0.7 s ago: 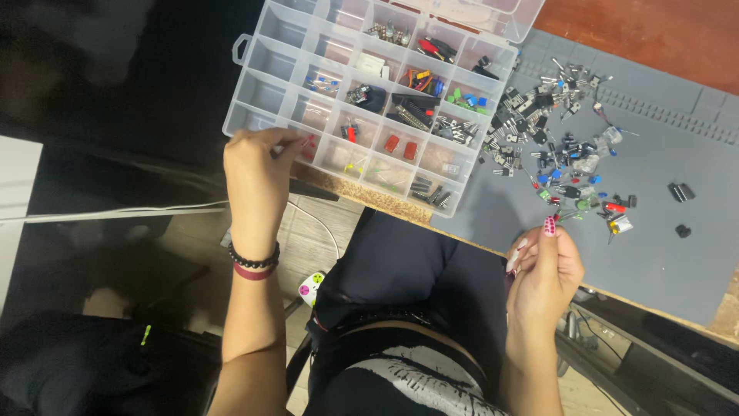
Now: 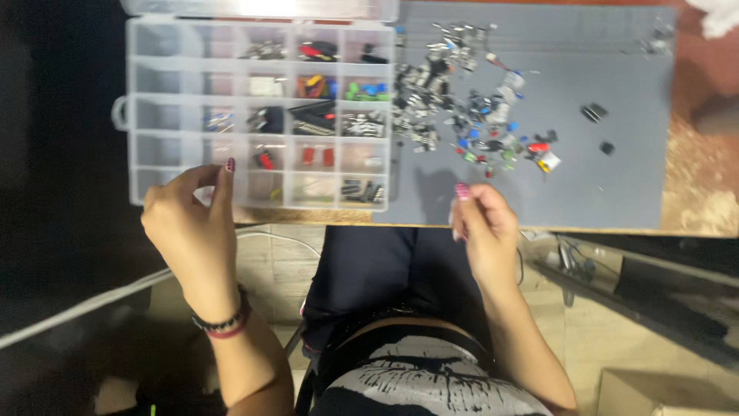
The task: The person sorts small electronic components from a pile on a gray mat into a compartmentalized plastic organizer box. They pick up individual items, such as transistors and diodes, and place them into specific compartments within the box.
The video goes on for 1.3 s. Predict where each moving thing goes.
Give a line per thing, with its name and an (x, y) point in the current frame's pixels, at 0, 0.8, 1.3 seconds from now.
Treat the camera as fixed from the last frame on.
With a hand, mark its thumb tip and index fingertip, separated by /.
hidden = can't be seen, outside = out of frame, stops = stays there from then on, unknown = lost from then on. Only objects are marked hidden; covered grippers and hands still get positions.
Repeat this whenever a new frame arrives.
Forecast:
left hand: (227, 170)/(219, 172) (430, 169)/(438, 163) (428, 168)/(437, 158)
right hand: (463, 191)/(455, 199) (456, 160)/(464, 156) (457, 151)/(465, 154)

